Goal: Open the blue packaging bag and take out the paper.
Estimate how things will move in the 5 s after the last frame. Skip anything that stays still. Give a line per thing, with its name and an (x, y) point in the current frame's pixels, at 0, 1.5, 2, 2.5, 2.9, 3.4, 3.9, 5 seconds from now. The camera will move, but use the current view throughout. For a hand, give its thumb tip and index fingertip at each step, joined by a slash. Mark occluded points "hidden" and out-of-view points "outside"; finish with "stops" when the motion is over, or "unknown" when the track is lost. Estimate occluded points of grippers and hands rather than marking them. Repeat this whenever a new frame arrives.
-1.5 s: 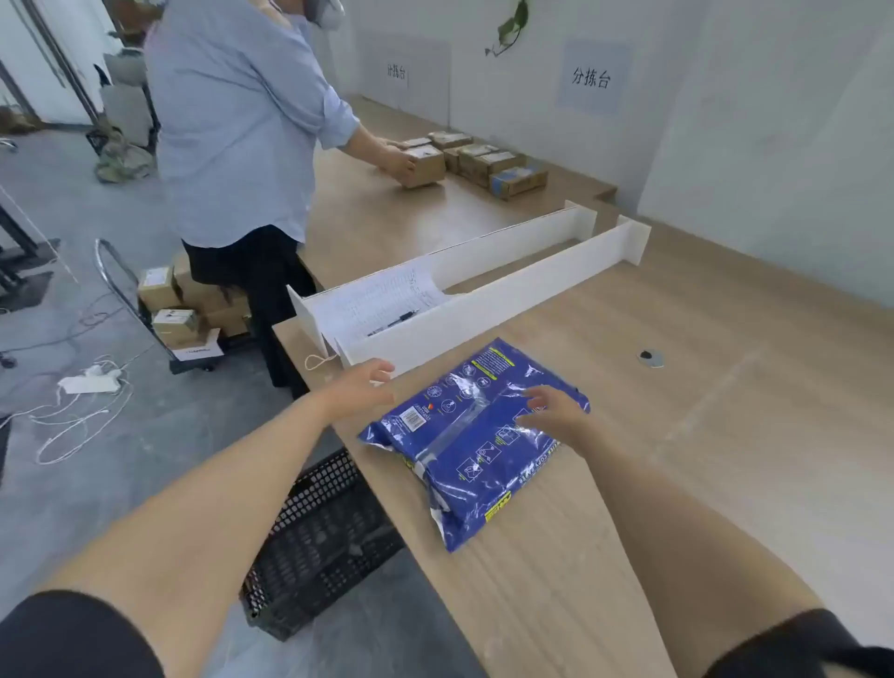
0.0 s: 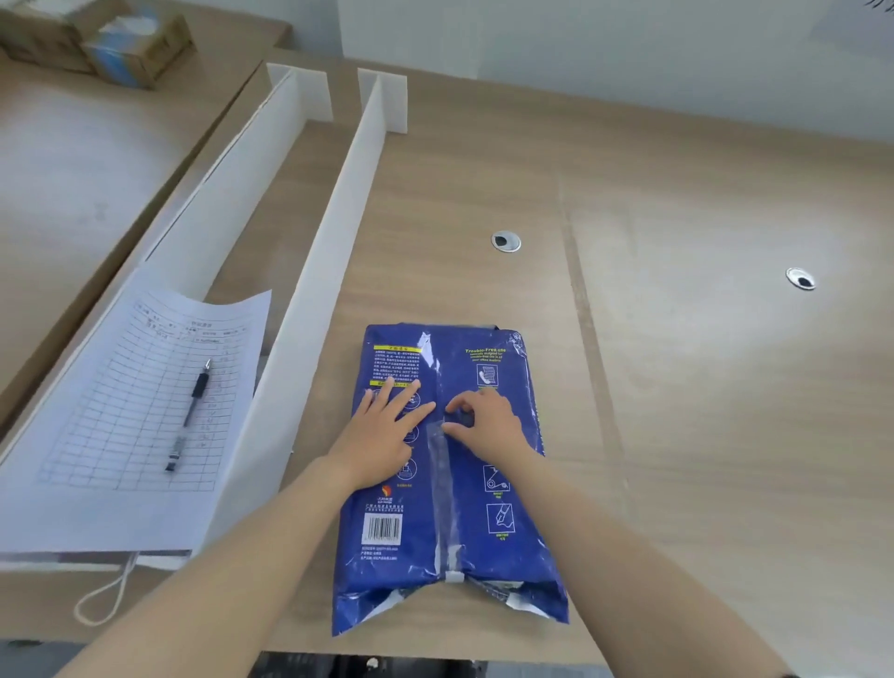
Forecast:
blue paper packaging bag: (447, 468) (445, 453) (444, 453) (444, 447) (444, 454) (445, 457) (451, 469) (447, 456)
clear tape strip: (444, 496) (493, 647) outside stops
left hand: (409, 435)/(431, 392) (446, 521)/(422, 457) (459, 586)/(423, 475) (438, 666)/(405, 522) (438, 639)/(414, 495) (432, 580)/(421, 495) (360, 505)/(370, 451) (357, 578)/(388, 529)
right hand: (440, 422)/(447, 410) (495, 637)/(502, 629) outside (437, 539)/(460, 469) (459, 600)/(463, 482) (459, 603)/(460, 495) (543, 492)/(530, 454) (515, 505)/(483, 490)

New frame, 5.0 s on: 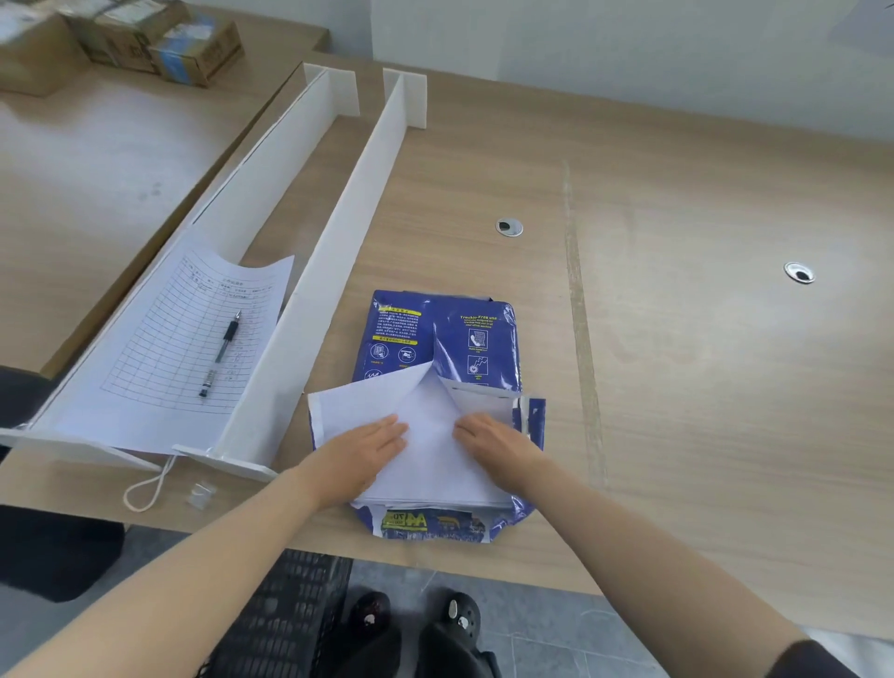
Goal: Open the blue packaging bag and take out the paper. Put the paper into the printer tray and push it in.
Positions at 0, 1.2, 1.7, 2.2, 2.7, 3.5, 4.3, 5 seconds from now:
stack of white paper sheets: (430, 450) (439, 448) (427, 437) (420, 437) (420, 428) (482, 412) (511, 355) (705, 371)
left hand: (350, 498)/(380, 462) (365, 516)/(387, 462) (375, 475)/(392, 451) (356, 406)/(369, 411) (371, 425)/(381, 494) (408, 398)/(410, 393) (453, 289)/(462, 284) (614, 335)/(628, 301)
right hand: (491, 446)/(464, 434) (481, 495)/(469, 430) (470, 514)/(459, 450) (488, 453)/(427, 432) (493, 420)/(431, 405) (583, 385)/(502, 378) (575, 349)/(568, 345) (806, 404)/(844, 357)

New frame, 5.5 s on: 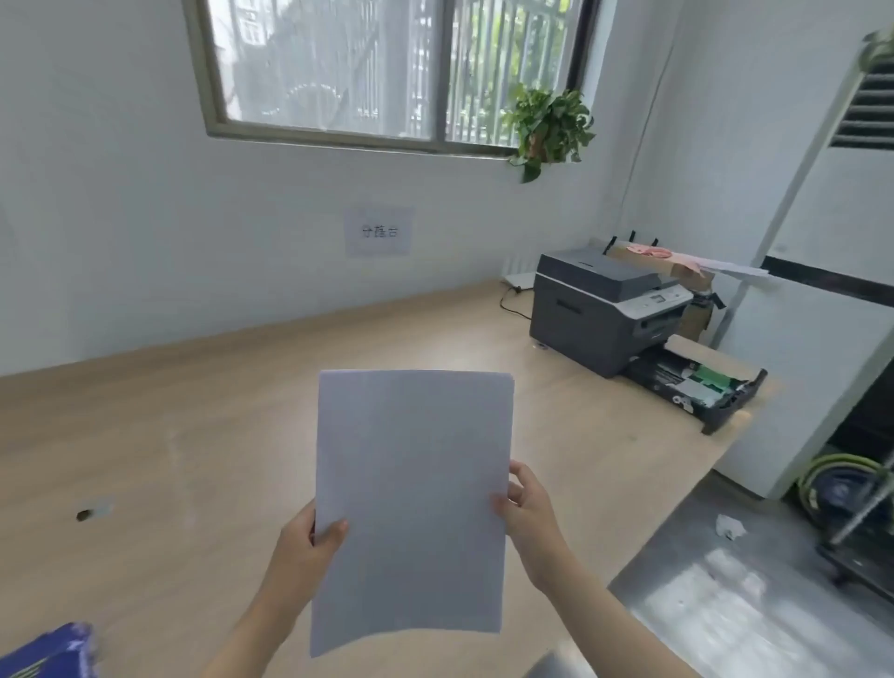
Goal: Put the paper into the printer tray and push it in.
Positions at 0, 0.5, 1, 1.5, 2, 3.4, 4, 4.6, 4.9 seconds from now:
stack of white paper sheets: (412, 503) (594, 436) (650, 348) (653, 333) (654, 345) (711, 366) (700, 373) (688, 370) (684, 375)
left hand: (347, 521)/(356, 512) (543, 437)/(554, 428) (606, 358)/(614, 347) (614, 358)/(628, 353) (624, 365)/(634, 351) (687, 372)/(679, 373) (670, 375)/(658, 378) (655, 369)/(647, 369) (652, 374)/(643, 375)
right hand: (490, 499)/(481, 475) (648, 447)/(640, 423) (689, 350)/(684, 335) (671, 331)/(668, 327) (665, 349)/(662, 340) (716, 360)/(702, 358) (700, 360)/(683, 361) (688, 359)/(674, 358) (685, 365)/(673, 362)

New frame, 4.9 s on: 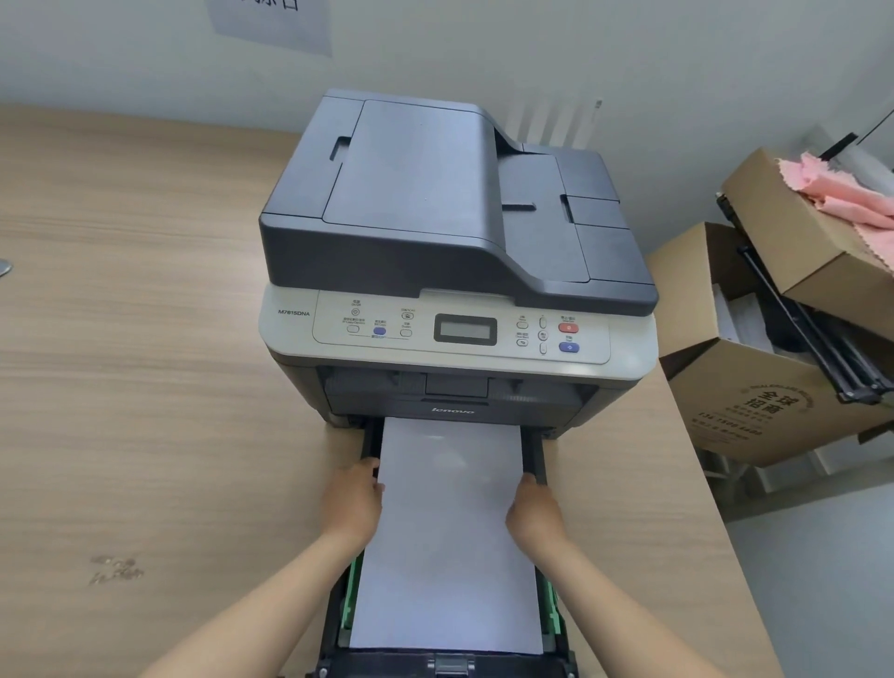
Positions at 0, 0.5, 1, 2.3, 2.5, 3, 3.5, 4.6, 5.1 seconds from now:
stack of white paper sheets: (450, 531) (452, 531) (452, 536) (452, 536) (452, 536) (452, 536) (453, 495) hidden hidden
black printer paper tray: (450, 552) (450, 552) (450, 552) (451, 561) (454, 570) (452, 574) (454, 523) (452, 437) (452, 434)
left hand: (375, 479)/(379, 465) (363, 527)/(382, 457) (358, 553)/(356, 512) (348, 577)/(357, 531) (355, 638)/(373, 582) outside/(362, 648) (342, 642)/(359, 577) (359, 447)/(312, 370) (360, 446)/(318, 379)
right hand: (525, 506)/(530, 478) (538, 530)/(523, 479) (555, 539)/(545, 535) (559, 587)/(547, 550) (553, 621)/(538, 572) outside/(520, 651) (561, 641)/(531, 579) (536, 461)/(577, 400) (538, 461)/(577, 405)

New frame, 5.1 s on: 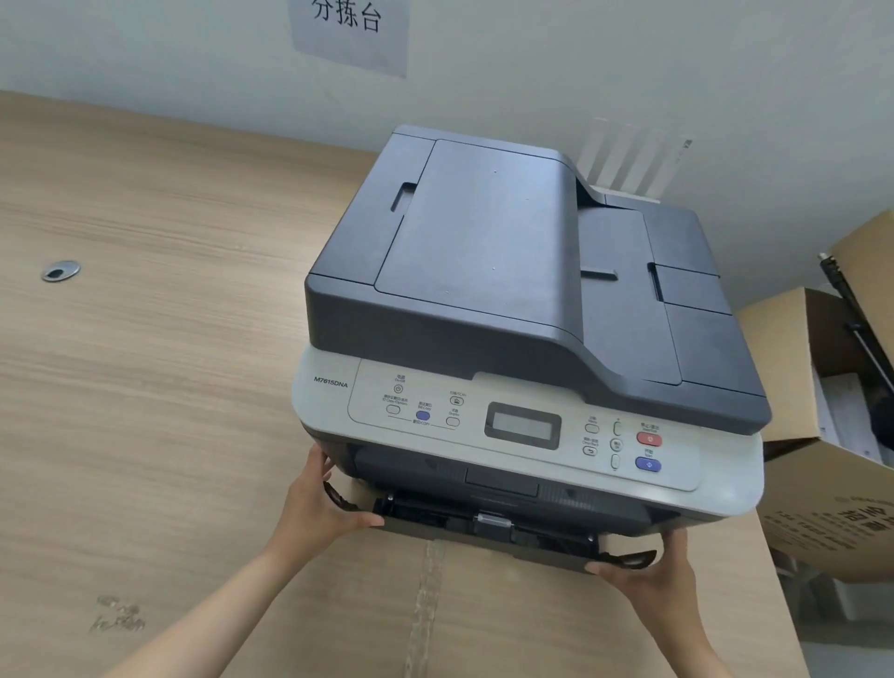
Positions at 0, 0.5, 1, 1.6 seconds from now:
black printer paper tray: (489, 528) (488, 511) (491, 511) (482, 528)
left hand: (384, 523)/(349, 443) (389, 492)/(353, 437) (384, 494)/(348, 460) (217, 310)/(221, 272)
right hand: (585, 570)/(639, 510) (584, 535)/(644, 499) (586, 537)/(638, 509) (827, 460)/(820, 433)

